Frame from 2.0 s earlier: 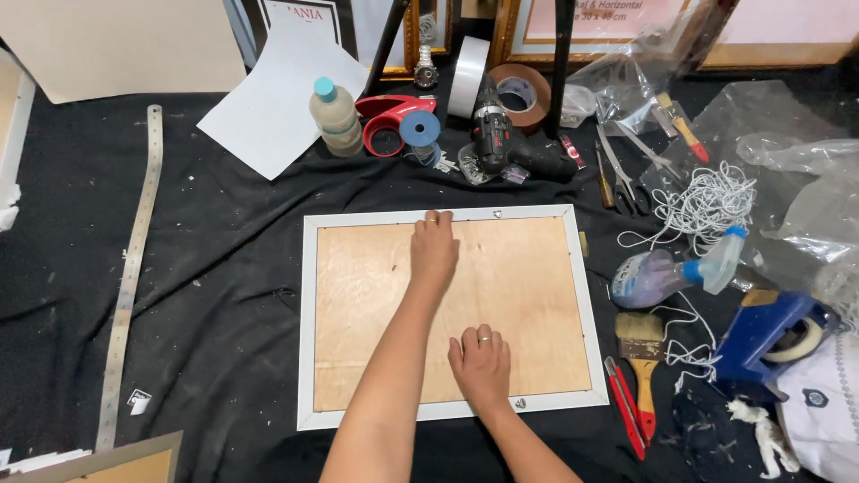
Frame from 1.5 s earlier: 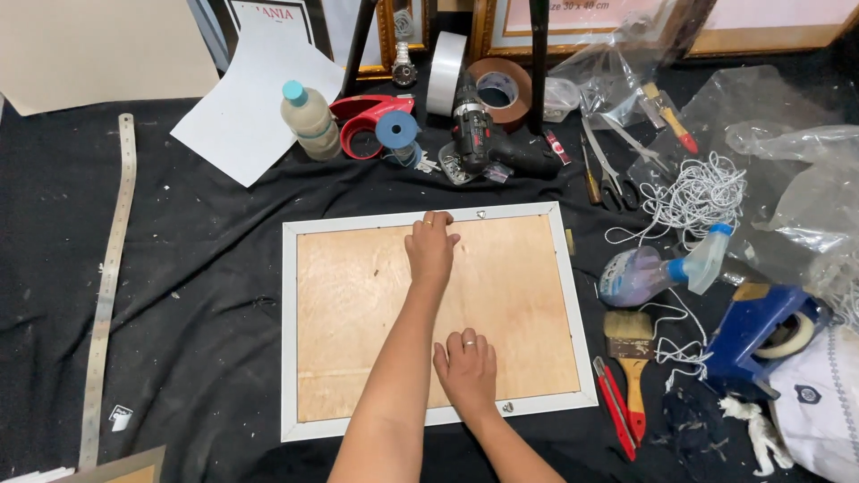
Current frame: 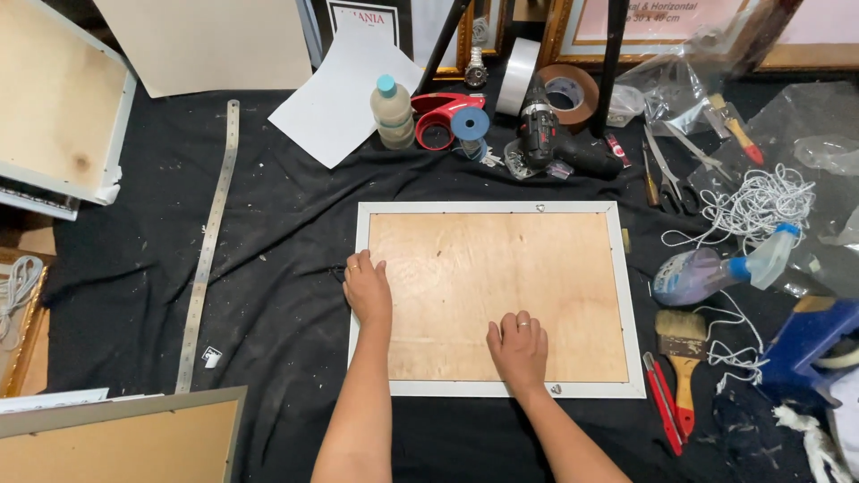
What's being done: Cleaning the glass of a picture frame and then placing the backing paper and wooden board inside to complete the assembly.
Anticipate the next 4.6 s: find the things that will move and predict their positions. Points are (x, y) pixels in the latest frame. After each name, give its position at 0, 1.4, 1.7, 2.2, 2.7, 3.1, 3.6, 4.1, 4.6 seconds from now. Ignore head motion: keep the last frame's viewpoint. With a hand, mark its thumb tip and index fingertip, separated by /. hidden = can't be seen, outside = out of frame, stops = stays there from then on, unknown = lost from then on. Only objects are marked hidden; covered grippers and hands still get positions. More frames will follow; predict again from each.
wide paintbrush with red-tipped wooden handle: (683, 360) (683, 360) (683, 360) (675, 354) (676, 389) (583, 395) (371, 374) (625, 338) (378, 300)
left hand: (381, 264)/(368, 254) (505, 408)/(510, 366) (498, 403)/(497, 377) (503, 406)/(491, 386) (407, 378)/(402, 370) (386, 366)/(386, 355) (319, 370)/(314, 360) (359, 347)/(357, 335) (360, 342)/(344, 335)
right hand: (494, 324)/(507, 332) (645, 397)/(656, 381) (638, 402)/(647, 379) (669, 399)/(687, 398) (702, 409)/(722, 398) (582, 393)/(591, 396) (383, 356)/(384, 355) (624, 323)/(628, 326) (390, 283)/(392, 284)

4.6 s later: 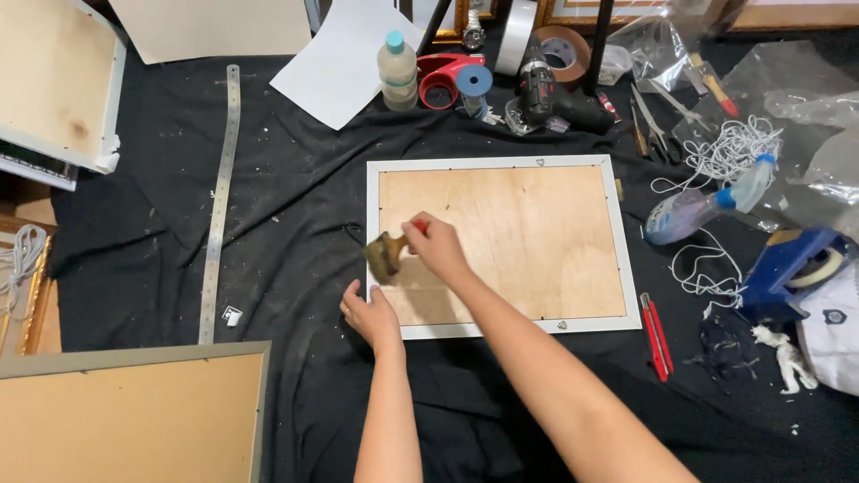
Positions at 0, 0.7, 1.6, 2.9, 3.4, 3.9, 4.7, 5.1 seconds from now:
wide paintbrush with red-tipped wooden handle: (395, 247) (443, 197) (648, 147) (640, 194) (373, 257) (593, 275) (394, 327) (660, 318)
left hand: (376, 291)/(360, 286) (449, 295)/(409, 259) (451, 290)/(410, 258) (452, 291)/(411, 257) (353, 299)/(351, 287) (358, 304)/(361, 294) (329, 328)/(329, 319) (356, 318)/(357, 308)
right hand: (406, 227)/(407, 230) (441, 197)/(448, 194) (644, 131)/(651, 136) (636, 182)/(643, 186) (373, 263)/(380, 258) (615, 262)/(616, 269) (405, 314)/(412, 315) (667, 302)/(675, 306)

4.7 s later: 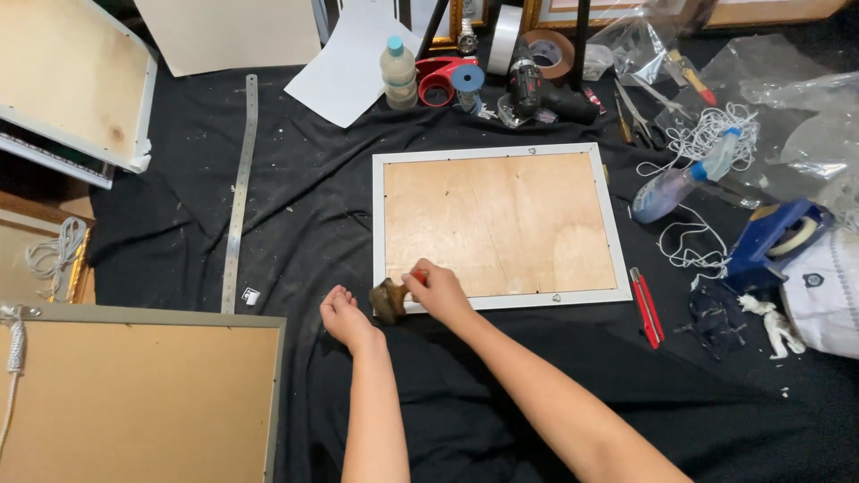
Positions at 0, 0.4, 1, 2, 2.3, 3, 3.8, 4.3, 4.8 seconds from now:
wide paintbrush with red-tipped wooden handle: (397, 293) (645, 282) (405, 270) (424, 253) (430, 153) (467, 126) (520, 123) (549, 150) (598, 243)
left hand: (339, 294)/(339, 286) (363, 282)/(364, 274) (418, 276)/(413, 261) (427, 231)/(426, 232) (430, 154)/(434, 150) (469, 130)/(473, 122) (519, 121)/(523, 117) (553, 138)/(550, 137) (612, 215)/(600, 216)
right hand: (407, 278)/(414, 280) (649, 263)/(657, 267) (455, 268)/(459, 238) (524, 314)/(524, 324) (525, 314)/(524, 326) (537, 292)/(544, 272) (570, 279)/(568, 273) (580, 280)/(577, 276) (574, 281)/(570, 278)

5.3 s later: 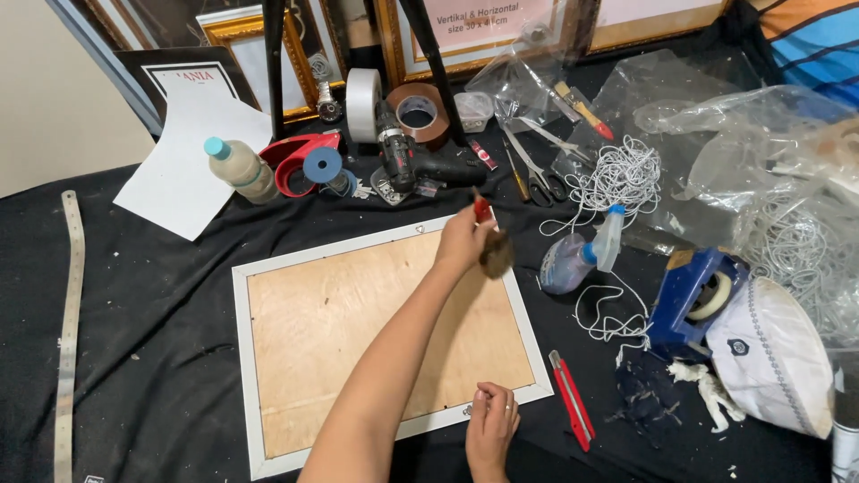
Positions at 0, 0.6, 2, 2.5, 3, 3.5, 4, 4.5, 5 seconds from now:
wide paintbrush with red-tipped wooden handle: (491, 239) (245, 333) (207, 395) stops
length of white string: (613, 315) (613, 315) (596, 316) (525, 412) (387, 434) (337, 477) (355, 351) (363, 359) (364, 329)
left hand: (490, 218)/(484, 214) (210, 357)/(215, 356) (399, 464)/(391, 409) (424, 477)/(415, 415) (246, 429)/(257, 418) (173, 460)/(186, 459) (302, 408)/(319, 398) (354, 395)/(369, 386) (364, 353)/(378, 347)
right hand: (482, 395)/(478, 390) (477, 396)/(476, 391) (574, 338)/(590, 319) (427, 461)/(423, 450) (526, 441)/(520, 431) (540, 422)/(546, 425) (420, 392)/(421, 371) (383, 477)/(385, 451) (447, 440)/(438, 423)

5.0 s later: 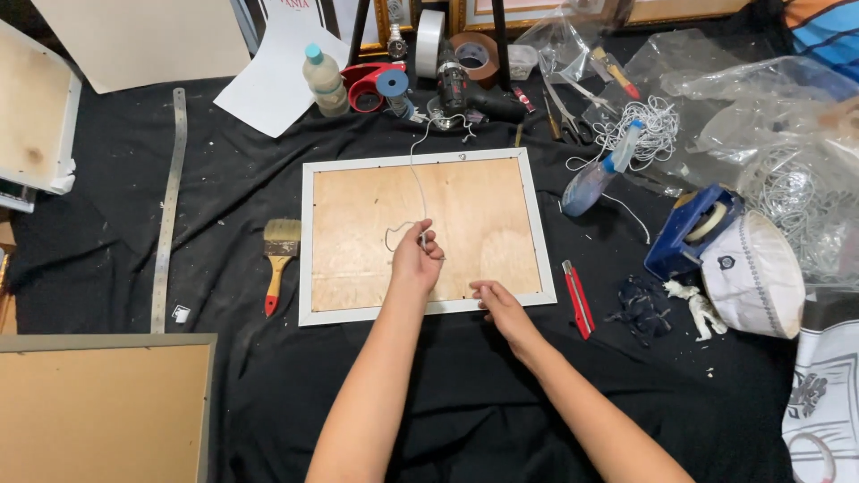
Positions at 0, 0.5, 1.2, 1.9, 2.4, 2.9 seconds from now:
length of white string: (421, 201) (429, 211) (442, 235) stops
left hand: (417, 224)/(428, 222) (411, 211)/(419, 209) (479, 226)/(488, 224) (472, 301)/(472, 296) stops
right hand: (479, 291)/(471, 284) (476, 302)/(470, 304) (485, 290)/(489, 279) (496, 287)/(501, 283) (493, 291)/(496, 286) (486, 299)/(490, 294)

